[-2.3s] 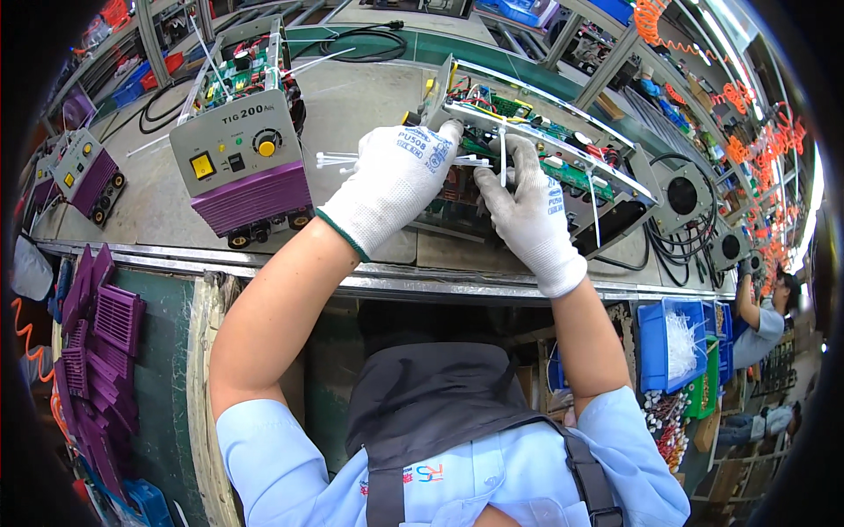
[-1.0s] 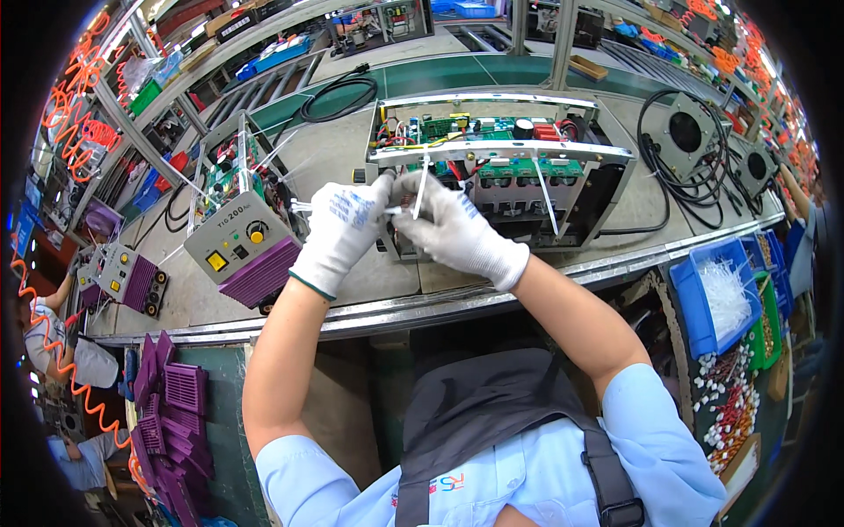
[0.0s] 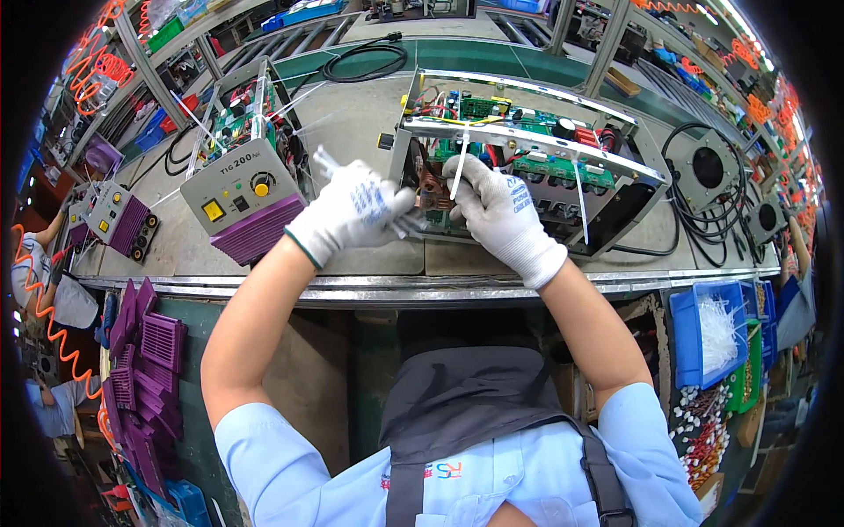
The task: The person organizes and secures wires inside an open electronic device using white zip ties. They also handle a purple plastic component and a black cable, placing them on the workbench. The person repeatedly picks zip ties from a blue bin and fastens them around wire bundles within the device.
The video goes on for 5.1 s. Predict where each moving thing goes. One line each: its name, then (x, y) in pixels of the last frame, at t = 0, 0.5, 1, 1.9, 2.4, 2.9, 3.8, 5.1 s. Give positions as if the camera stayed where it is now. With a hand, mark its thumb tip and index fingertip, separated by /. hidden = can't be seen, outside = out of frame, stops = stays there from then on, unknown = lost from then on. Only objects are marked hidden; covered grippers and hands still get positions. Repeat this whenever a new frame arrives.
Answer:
bunch of white zip ties: (367, 195) (445, 221) (467, 233) (503, 315) (430, 276) (445, 261) (469, 239) (460, 284)
single white zip tie: hidden hidden hidden hidden (545, 274) (570, 234) (577, 223) (569, 221)
black sleeved cable bundle: hidden (497, 199) (502, 197) (497, 218) (497, 218) (497, 218) (501, 215) (481, 224)
left hand: (403, 213)/(399, 199) (477, 206)/(478, 175) (484, 202)/(497, 170) (499, 319)/(511, 302) (459, 274)/(465, 244) (472, 242)/(481, 242) (494, 230)/(495, 240) (476, 243)/(474, 239)
right hand: (455, 186)/(449, 171) (526, 203)/(523, 187) (490, 219)/(505, 211) (503, 324)/(503, 304) (571, 263)/(553, 253) (584, 244)/(579, 225) (571, 222)/(566, 208) (547, 217)/(543, 214)

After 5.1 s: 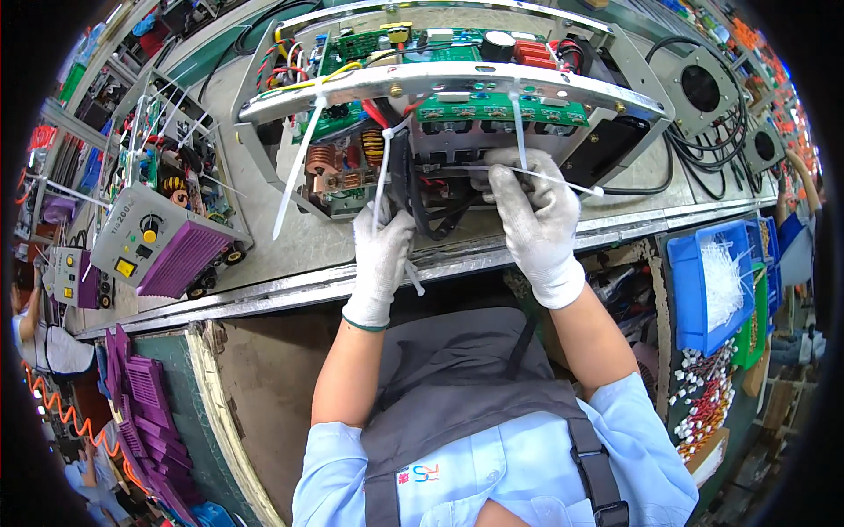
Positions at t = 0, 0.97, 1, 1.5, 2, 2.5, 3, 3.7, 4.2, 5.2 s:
bunch of white zip ties: (404, 263) (420, 229) (420, 229) (403, 230) (406, 228) (397, 226) (396, 221) (388, 222) (394, 210) (388, 202)
single white zip tie: (527, 173) (525, 152) (526, 151) (505, 161) hidden hidden hidden hidden hidden hidden
black sleeved cable bundle: (409, 191) (451, 182) (451, 181) (443, 179) (445, 186) (423, 181) (427, 180) (428, 182) (435, 177) (418, 171)
left hand: (414, 209)/(412, 204) (445, 200)/(453, 190) (444, 200)/(454, 189) (419, 186)/(427, 178) (418, 188)/(417, 188) (416, 190)/(416, 179) (415, 188)/(418, 183) (409, 187)/(415, 182) (413, 188)/(420, 187) (403, 199)/(400, 201)
right hand: (494, 171)/(489, 166) (485, 159)/(483, 146) (484, 158)/(480, 146) (465, 167)/(456, 158) (448, 180)/(440, 171) (433, 164)/(440, 141) (444, 149)/(442, 130) (446, 163)/(431, 152) (446, 158)/(435, 147) (429, 194)/(436, 182)

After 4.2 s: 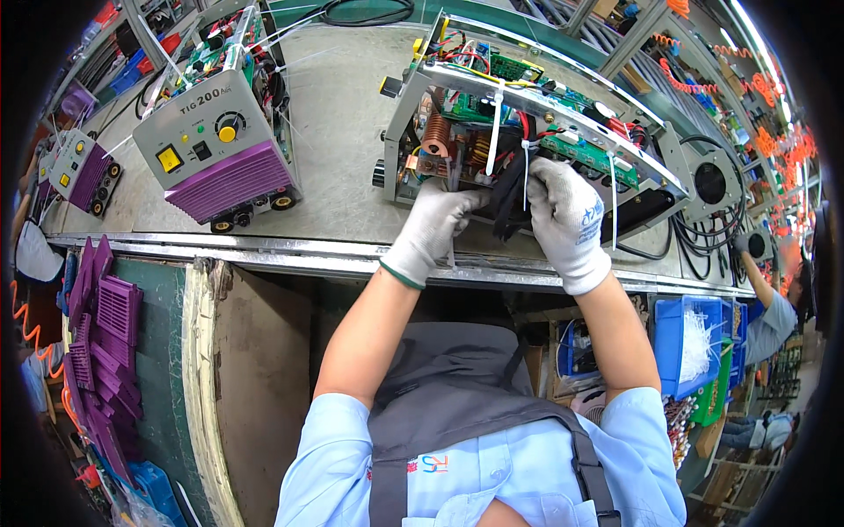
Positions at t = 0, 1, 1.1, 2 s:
bunch of white zip ties: (452, 211) (449, 202) (444, 225) (469, 223)
black sleeved cable bundle: (509, 192) (489, 183) stops
left hand: (476, 197)/(480, 198) (466, 203)/(458, 205) (472, 216)/(469, 209) (477, 213)/(473, 207)
right hand: (531, 179)/(529, 168) (497, 205)/(504, 197) (499, 206)/(505, 197) (507, 206)/(501, 197)

